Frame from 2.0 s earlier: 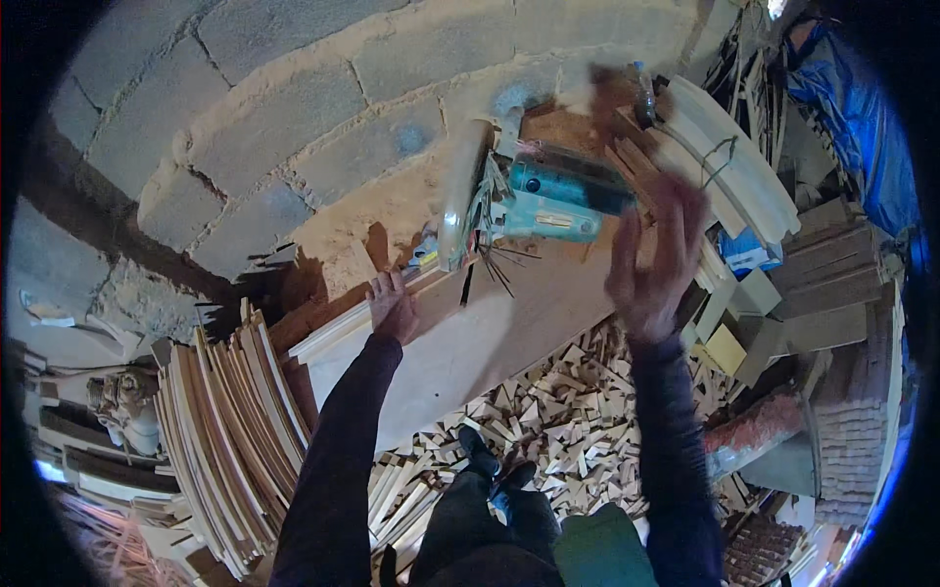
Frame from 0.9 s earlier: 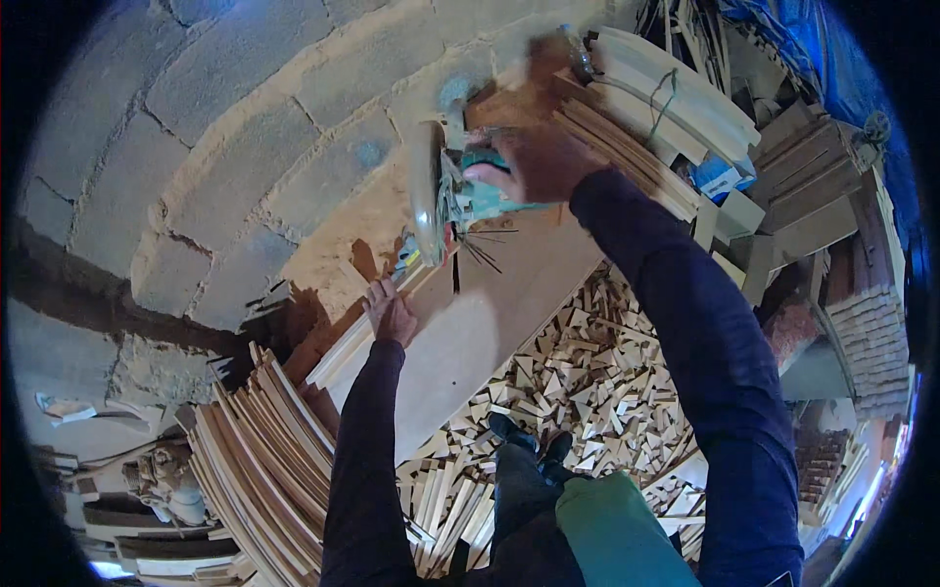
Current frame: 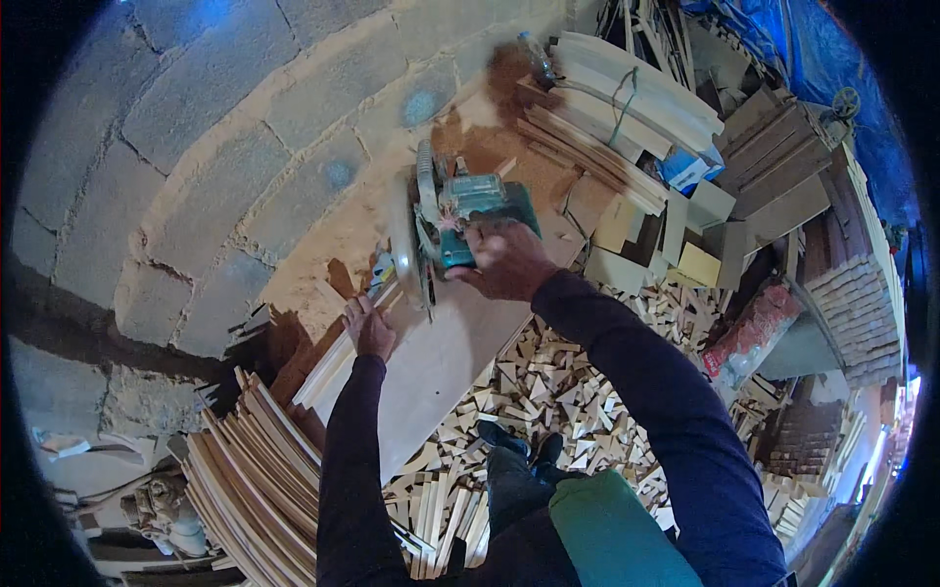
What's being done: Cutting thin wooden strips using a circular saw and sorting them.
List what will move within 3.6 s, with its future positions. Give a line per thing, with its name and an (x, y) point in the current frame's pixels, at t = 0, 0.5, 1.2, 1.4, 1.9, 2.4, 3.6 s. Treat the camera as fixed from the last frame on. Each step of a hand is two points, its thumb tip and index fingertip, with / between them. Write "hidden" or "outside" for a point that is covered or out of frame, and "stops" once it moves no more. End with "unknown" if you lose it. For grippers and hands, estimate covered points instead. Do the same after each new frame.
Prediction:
teal circular saw: (463, 227) (462, 210) (447, 190) (447, 192) (453, 185) (450, 191) (442, 197)
bunch of thin wooden strips: (361, 335) (360, 332) (359, 327) (355, 329) (366, 328) (366, 334) (436, 326)
left hand: (384, 312)/(361, 296) (385, 313)/(363, 297) (386, 313)/(365, 300) (385, 313)/(363, 299) (350, 391)/(321, 390) (325, 408)/(305, 410) (432, 422)/(416, 407)
right hand: (452, 280)/(466, 233) (452, 255)/(460, 208) (481, 187)/(456, 159) (479, 185)/(469, 173) (499, 176)/(478, 151) (487, 187)/(467, 156) (479, 189)/(462, 162)

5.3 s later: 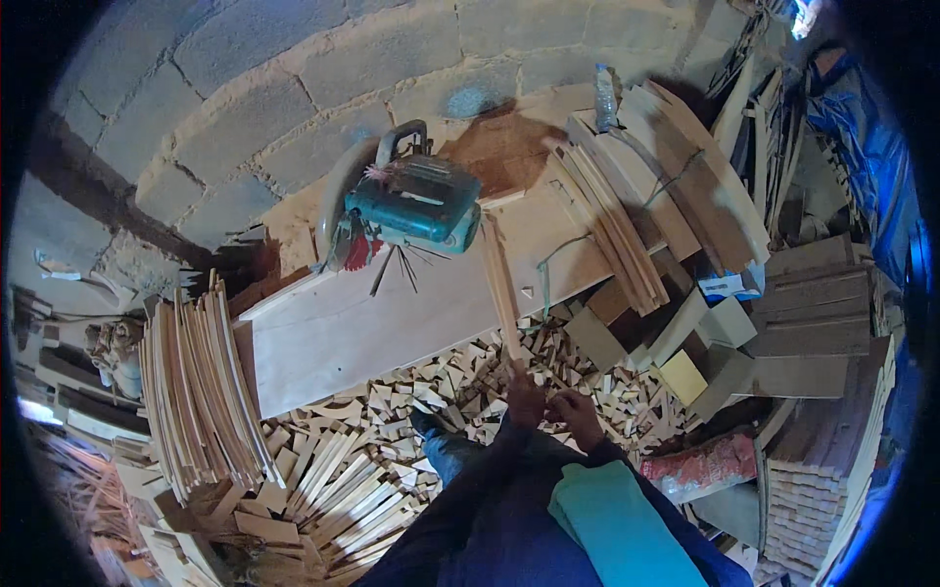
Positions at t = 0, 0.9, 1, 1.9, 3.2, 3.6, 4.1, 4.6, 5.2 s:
bunch of thin wooden strips: (502, 291) (516, 325) (520, 314) (559, 385) (611, 223) (613, 218) hidden hidden hidden
left hand: (541, 392)/(530, 380) (522, 417)/(518, 407) (526, 416)/(522, 402) (503, 344)/(501, 319) (433, 478)/(427, 466) (415, 479)/(411, 475) (311, 462)/(298, 461) (221, 407)/(209, 404) (219, 405)/(215, 409)
right hand: (551, 400)/(546, 405) (514, 345)/(507, 348) (519, 345)/(512, 347) (593, 416)/(583, 417) (610, 230)/(616, 215) (607, 225)/(612, 211) (617, 279)/(625, 266) (522, 391)/(521, 385) (367, 399)/(369, 395)

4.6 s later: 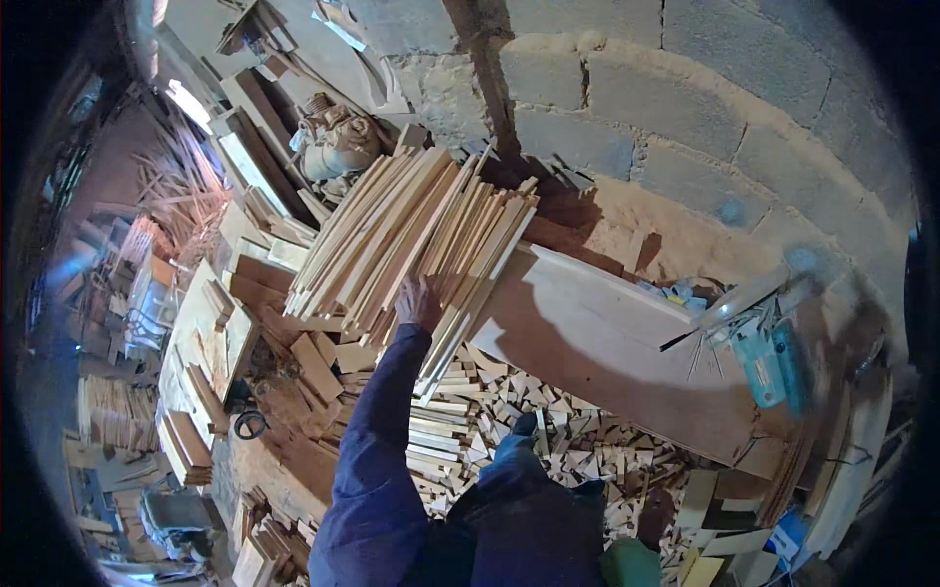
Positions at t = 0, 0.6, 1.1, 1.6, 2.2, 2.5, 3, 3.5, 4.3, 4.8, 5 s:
thin pale wooden strip: (438, 242) (435, 245) (442, 263) (453, 261) (441, 292) (447, 302) (451, 311) (455, 297) (497, 301) (509, 298) (500, 302)
thin pale wooden strip: hidden hidden (460, 277) (480, 280) (506, 287) (516, 295) (511, 314) (515, 304) (529, 312) (534, 313) (537, 314)
left hand: (436, 294)/(427, 281) (434, 289)/(423, 286) (446, 300)/(432, 297) (449, 303)/(429, 293) (437, 304)/(458, 292) (438, 317)/(468, 294) (441, 320)/(467, 301) (456, 328)/(480, 308) (518, 340)/(516, 327) (530, 346)/(530, 330) (520, 341)/(520, 324)
right hand: (654, 499)/(656, 494) (592, 424)/(595, 421) (524, 374)/(522, 374) (465, 330)/(483, 313) (529, 328)/(517, 322) (543, 347)/(529, 337) (541, 361)/(527, 348) (544, 359)/(527, 347) (552, 366)/(539, 355) stops

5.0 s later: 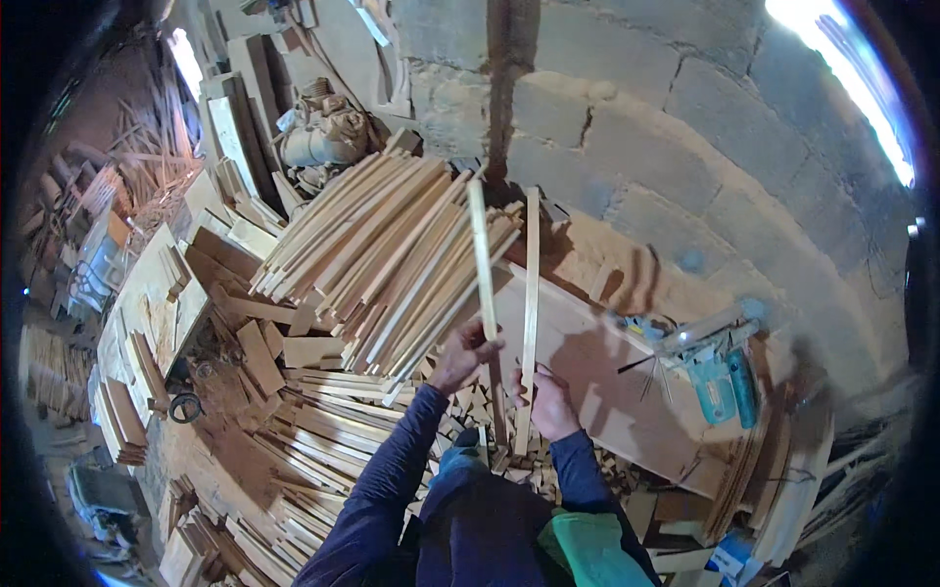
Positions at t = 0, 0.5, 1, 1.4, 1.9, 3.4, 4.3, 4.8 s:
thin pale wooden strip: (488, 308) (450, 335) (448, 325) (460, 320) (517, 332) (575, 336) (601, 324) (598, 323)
thin pale wooden strip: (530, 320) (547, 323) (536, 299) (529, 312) (530, 342) (589, 343) (608, 333) (605, 333)
left hand: (502, 346)/(502, 331) (459, 346)/(463, 334) (454, 352)/(456, 344) (467, 351)/(468, 340) (520, 342)/(519, 339) (568, 345)/(585, 334) (577, 321)/(580, 312) (580, 317)/(581, 312)
right hand: (535, 371)/(519, 363) (549, 359)/(533, 348) (537, 364)/(540, 348) (532, 367)/(533, 355) (534, 364)/(517, 361) (632, 383)/(641, 376) (643, 367)/(645, 358) (639, 364)/(646, 354)

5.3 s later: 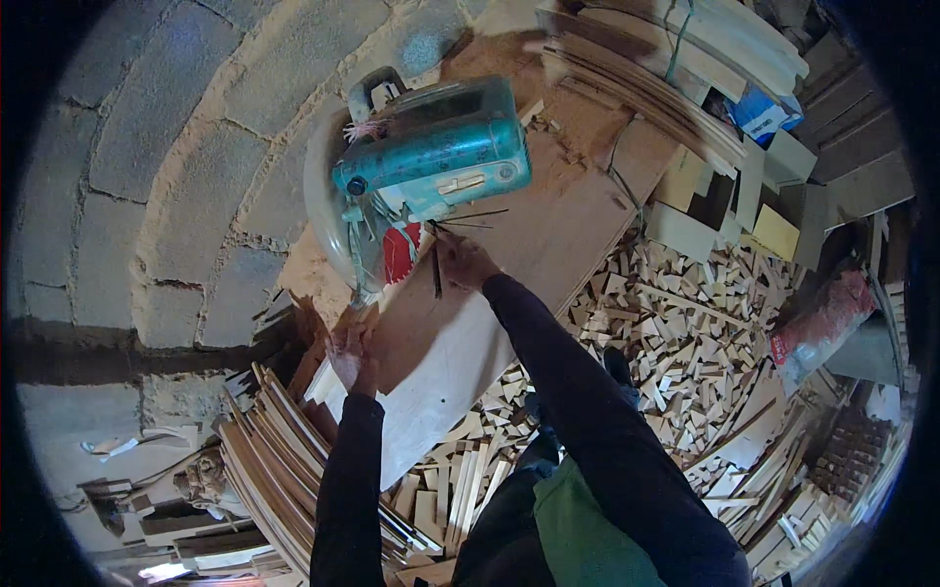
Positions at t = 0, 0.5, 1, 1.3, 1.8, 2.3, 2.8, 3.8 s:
thin pale wooden strip: (376, 308) (372, 326) (372, 321) (370, 322) (368, 320) (370, 321) (369, 322) (368, 331)
thin pale wooden strip: (380, 313) (375, 330) (376, 326) (374, 327) (372, 325) (373, 326) (373, 327) (373, 336)
left hand: (367, 335)/(362, 332) (345, 414)/(325, 409) (340, 400)/(317, 399) (343, 398)/(314, 398) (373, 360)/(342, 345) (388, 308)/(354, 290) (390, 307)/(361, 295) (394, 302)/(368, 280)
right hand: (442, 244)/(436, 238) (472, 242)/(476, 244) (459, 253)/(446, 234) (455, 255)/(442, 235) (453, 252)/(436, 226) (451, 258)/(440, 237) (452, 257)/(442, 243) (549, 252)/(545, 224)

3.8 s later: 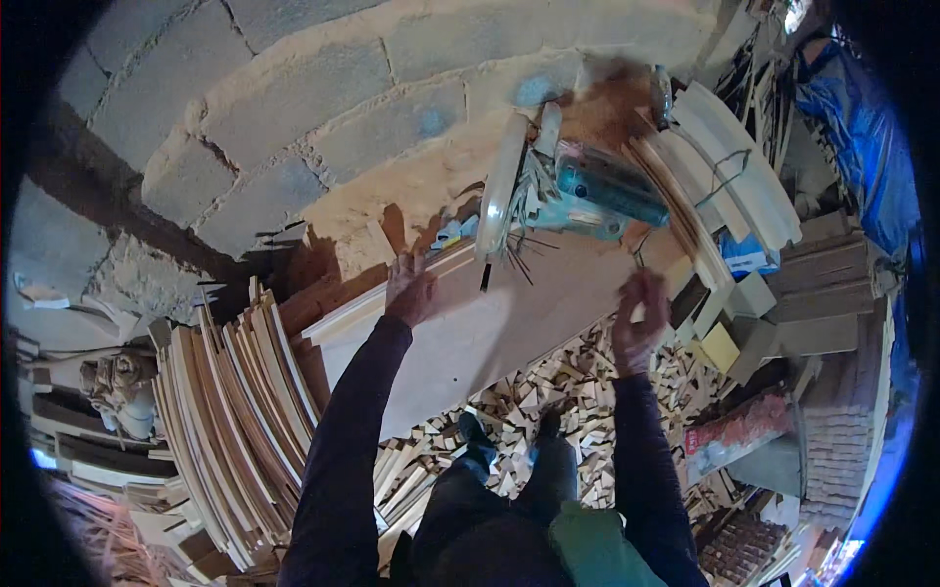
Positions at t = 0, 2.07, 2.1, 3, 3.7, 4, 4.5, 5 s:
teal circular saw: (576, 188) (560, 198) (557, 201) (554, 226) (554, 219) (559, 202) (560, 202) (547, 199)
right hand: (628, 286)/(631, 268) (563, 220)/(579, 177) (562, 224)/(579, 182) (543, 278)/(575, 240) (549, 259)/(582, 227) (579, 236)/(589, 202) (594, 229)/(587, 207) (587, 222)/(584, 204)

